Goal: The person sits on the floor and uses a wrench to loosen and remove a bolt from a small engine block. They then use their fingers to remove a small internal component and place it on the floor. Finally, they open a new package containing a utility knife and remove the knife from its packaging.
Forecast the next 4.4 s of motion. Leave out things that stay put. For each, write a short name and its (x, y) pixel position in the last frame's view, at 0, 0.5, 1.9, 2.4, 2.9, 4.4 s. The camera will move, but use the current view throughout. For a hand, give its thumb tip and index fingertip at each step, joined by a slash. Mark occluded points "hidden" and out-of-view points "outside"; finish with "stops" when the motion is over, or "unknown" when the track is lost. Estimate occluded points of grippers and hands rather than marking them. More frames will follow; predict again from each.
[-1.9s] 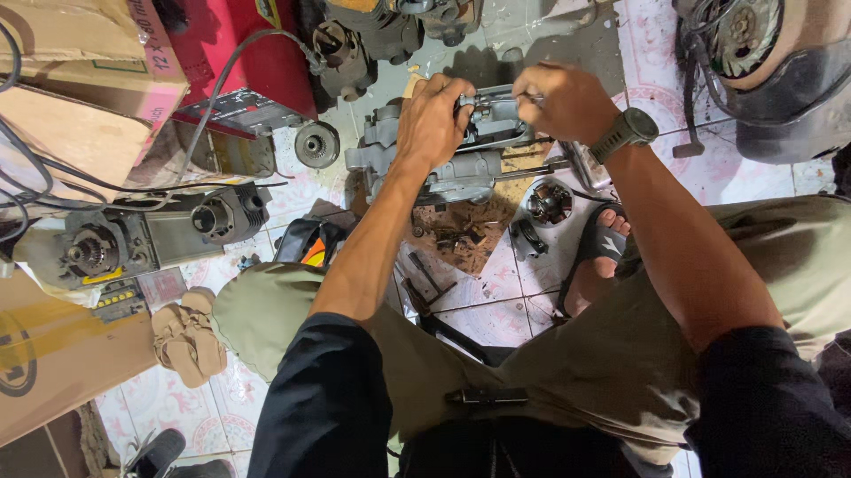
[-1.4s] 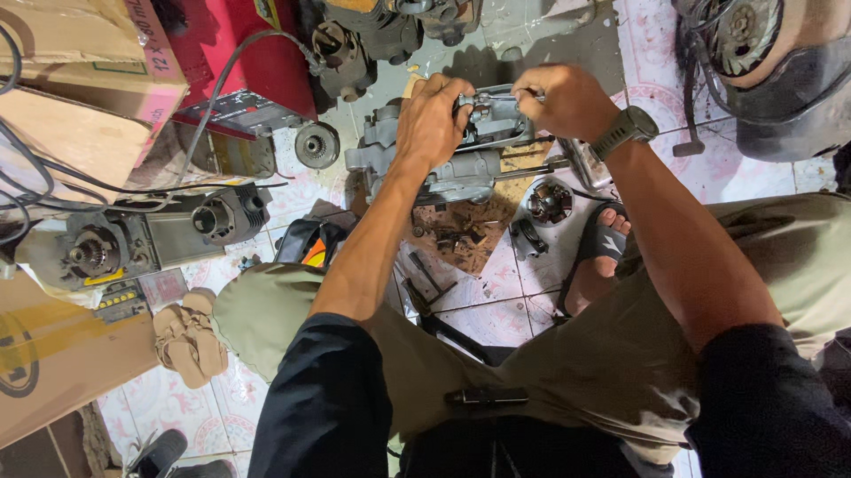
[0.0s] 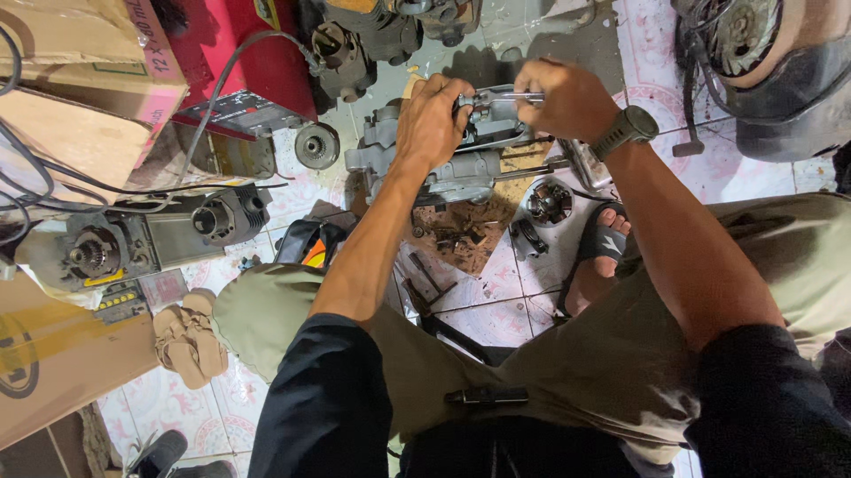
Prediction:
silver open-end wrench: (511, 97) (510, 98) (507, 98) (508, 98) (508, 91) (482, 89)
right hand: (525, 105)/(523, 93) (518, 97)/(519, 98) (512, 96)/(510, 98) (518, 104)/(512, 94) (513, 99)/(516, 91) (482, 105)/(485, 87)

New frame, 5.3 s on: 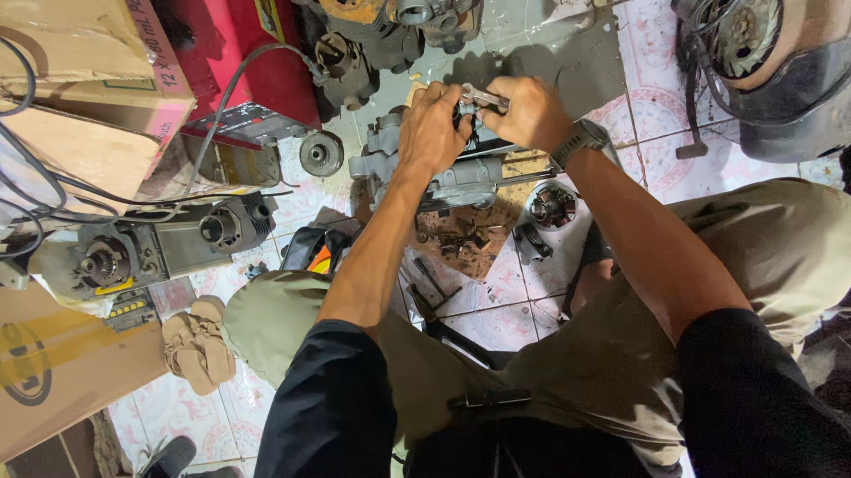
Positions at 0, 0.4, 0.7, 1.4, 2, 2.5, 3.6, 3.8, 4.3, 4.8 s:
silver open-end wrench: (485, 98) (485, 98) (486, 99) (486, 99) (485, 99) (490, 96) (493, 210) (471, 240) (444, 243) (446, 247)
short steel bolt: (468, 109) (467, 109) (468, 110) (467, 110) (467, 110) (476, 108) (462, 224) (448, 246) hidden hidden
left hand: (464, 119)/(457, 100) (464, 119)/(461, 98) (465, 121)/(462, 98) (465, 120)/(460, 101) (465, 120)/(462, 97) (471, 115)/(472, 103) (462, 228)/(458, 224) (442, 260)/(438, 253) (410, 260)/(415, 253) (408, 262)/(416, 253)
right hand: (484, 113)/(491, 98) (486, 114)/(490, 103) (484, 113)/(488, 100) (483, 111)/(488, 98) (483, 113)/(487, 92) (492, 113)/(490, 100) (470, 225)/(470, 219) (455, 251)/(453, 235) (450, 249)/(448, 239) (455, 251)/(445, 243)

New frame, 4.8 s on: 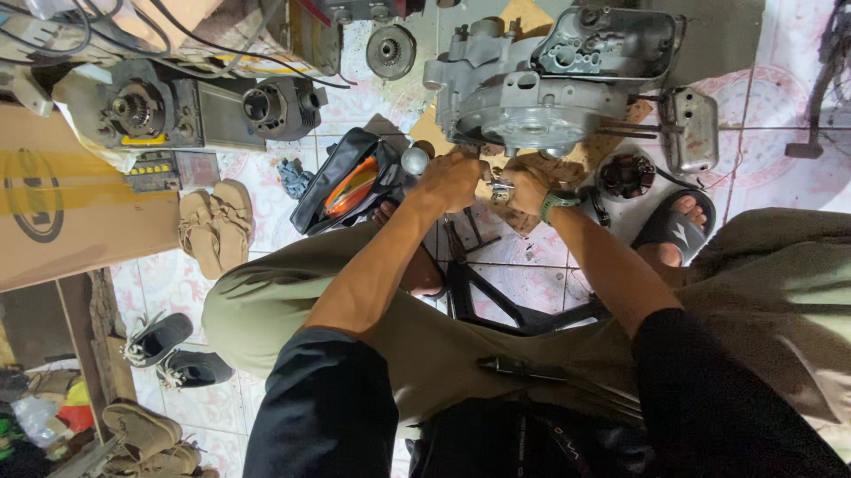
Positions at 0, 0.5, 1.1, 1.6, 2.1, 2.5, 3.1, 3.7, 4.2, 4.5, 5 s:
silver open-end wrench: (501, 187) (554, 192) (644, 160) (565, 176) (550, 178) (541, 180) (523, 182) stops
small thin metal pin: hidden hidden hidden hidden hidden hidden hidden hidden (606, 138) (623, 92) (631, 29)
left hand: (471, 188)/(480, 181) (526, 196)/(535, 178) (597, 164)/(613, 141) (548, 120)/(548, 81) (531, 108)/(539, 84) (531, 104)/(536, 80) (530, 102)/(533, 79) (547, 117)/(552, 90) (597, 139)/(613, 124) (603, 106)/(615, 102) (591, 35)/outside
right hand: (510, 195)/(500, 183) (551, 197)/(551, 192) (628, 171)/(626, 157) (580, 185)/(584, 186) (544, 185)/(551, 197) (519, 191)/(519, 201) (550, 185)/(550, 189) (560, 182)/(552, 160) (622, 136)/(616, 129) (639, 107)/(625, 104) (630, 44)/(627, 33)

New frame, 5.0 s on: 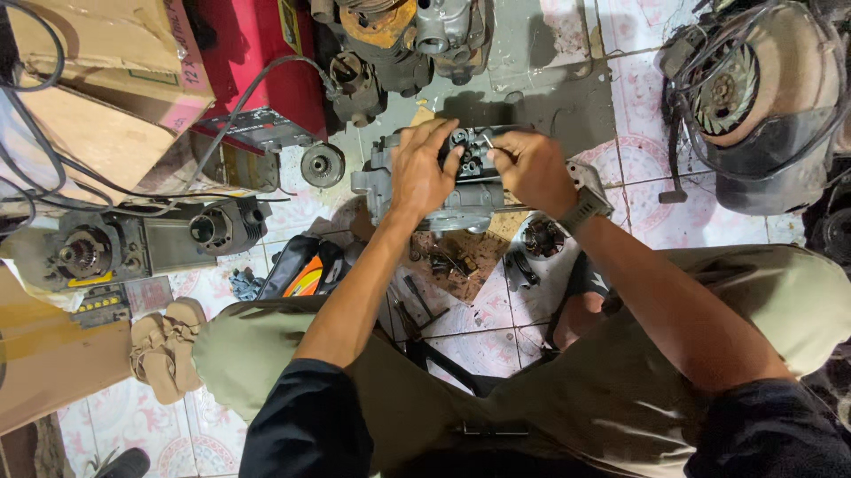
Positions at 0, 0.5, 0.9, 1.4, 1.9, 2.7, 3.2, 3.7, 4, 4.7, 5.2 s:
small thin metal pin: (488, 142) (479, 142) (480, 145) hidden hidden hidden hidden (478, 127) stops
right hand: (491, 153)/(486, 145) (481, 151)/(479, 142) (480, 151)/(478, 146) (478, 147)/(476, 120) (464, 148)/(475, 122) (474, 153)/(481, 157) (486, 147)/(480, 132) (491, 137)/(484, 122) (498, 137)/(490, 130) (480, 150)/(475, 125) (481, 149)/(475, 125)

